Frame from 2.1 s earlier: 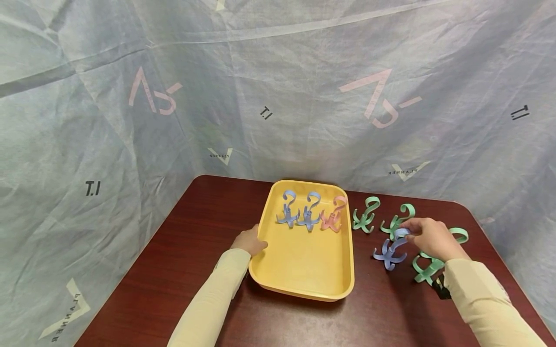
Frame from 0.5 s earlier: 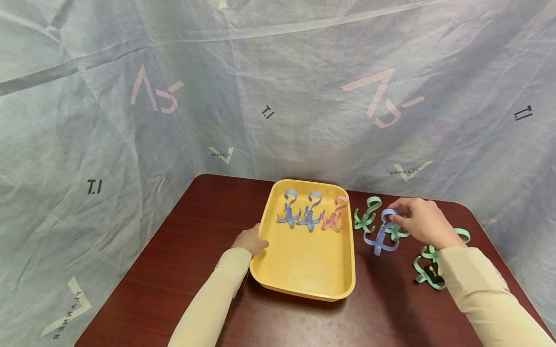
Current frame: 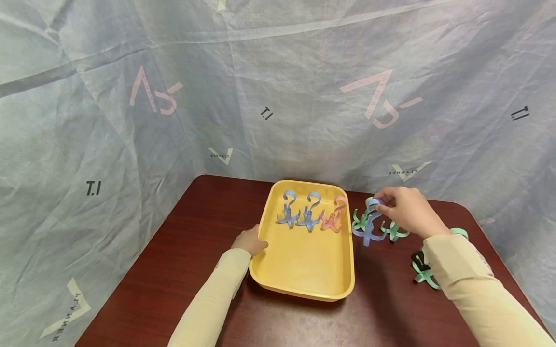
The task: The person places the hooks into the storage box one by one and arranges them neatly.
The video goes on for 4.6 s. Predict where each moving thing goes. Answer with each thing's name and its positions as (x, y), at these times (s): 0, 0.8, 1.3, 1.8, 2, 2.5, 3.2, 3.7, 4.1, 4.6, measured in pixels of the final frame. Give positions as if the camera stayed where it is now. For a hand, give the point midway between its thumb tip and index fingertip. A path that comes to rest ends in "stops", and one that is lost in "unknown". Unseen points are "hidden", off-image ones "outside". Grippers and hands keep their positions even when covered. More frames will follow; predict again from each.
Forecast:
blue plastic hook: (370, 224) (335, 214) (314, 217) (298, 219) (293, 222) (283, 229) stops
right hand: (376, 206) (341, 197) (322, 201) (305, 207) (300, 210) (287, 217) (283, 218) (282, 217) (283, 214) (297, 208)

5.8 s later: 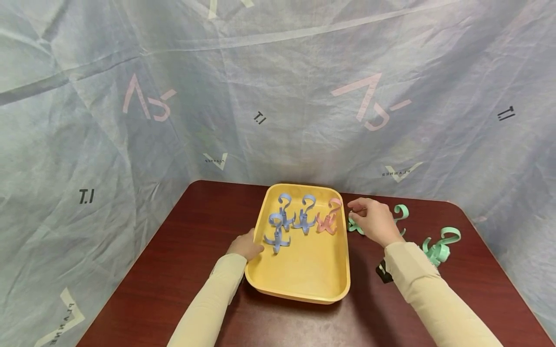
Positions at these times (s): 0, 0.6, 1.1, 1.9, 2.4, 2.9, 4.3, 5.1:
green plastic hook: (437, 256) (437, 256) (437, 256) (426, 266) (416, 265) (400, 252) (365, 229) (330, 228)
right hand: (351, 211) (386, 216) (421, 221) (446, 248) (426, 250) (412, 241) (370, 209) (331, 210)

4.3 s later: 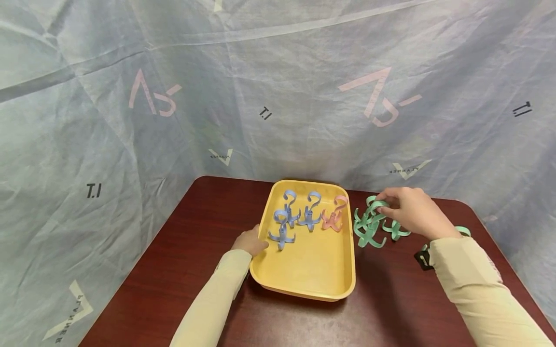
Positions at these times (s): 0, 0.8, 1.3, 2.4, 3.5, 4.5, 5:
green plastic hook: (372, 227) (335, 226) (321, 228) (306, 234) stops
right hand: (377, 207) (337, 208) (321, 213) (307, 219) (343, 210) (374, 200) (372, 204)

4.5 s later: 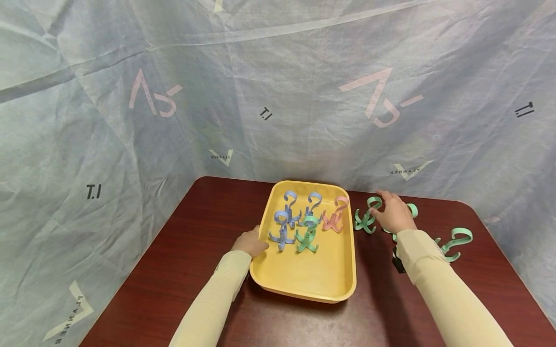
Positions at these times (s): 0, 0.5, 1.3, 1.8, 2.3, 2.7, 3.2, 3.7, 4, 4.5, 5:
green plastic hook: (367, 216) (367, 218) (368, 229) (373, 228) (371, 220) (357, 216) (344, 221) (337, 229) (336, 231) (334, 234) (333, 238)
right hand: (375, 201) (373, 205) (373, 211) (380, 209) (379, 198) (365, 194) (351, 201) (347, 211) (346, 214) (340, 219) (341, 222)

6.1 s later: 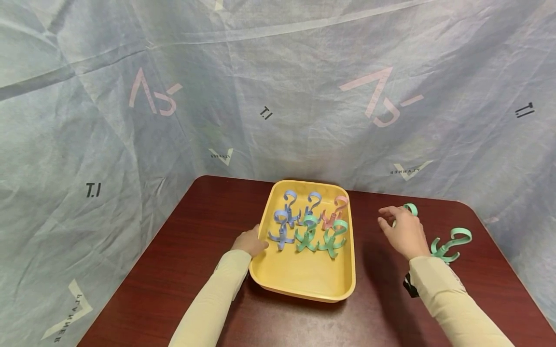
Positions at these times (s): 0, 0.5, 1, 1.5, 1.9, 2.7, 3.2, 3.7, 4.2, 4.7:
green plastic hook: (408, 211) (408, 211) (394, 224) (394, 224) (391, 230) (373, 206) (340, 215) (301, 240) (286, 255) (284, 263)
right hand: (381, 216) (402, 208) (408, 206) (411, 207) (405, 209) (389, 181) (351, 186) (302, 217) (285, 239) (284, 248)

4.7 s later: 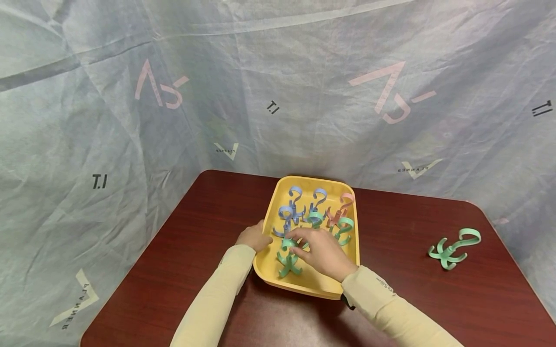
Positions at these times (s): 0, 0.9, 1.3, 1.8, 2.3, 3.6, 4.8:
green plastic hook: (453, 250) (453, 250) (453, 250) (453, 250) (453, 250) (434, 244) (355, 247)
right hand: (288, 244) (298, 245) (334, 229) (403, 214) (457, 219) (450, 229) (359, 228)

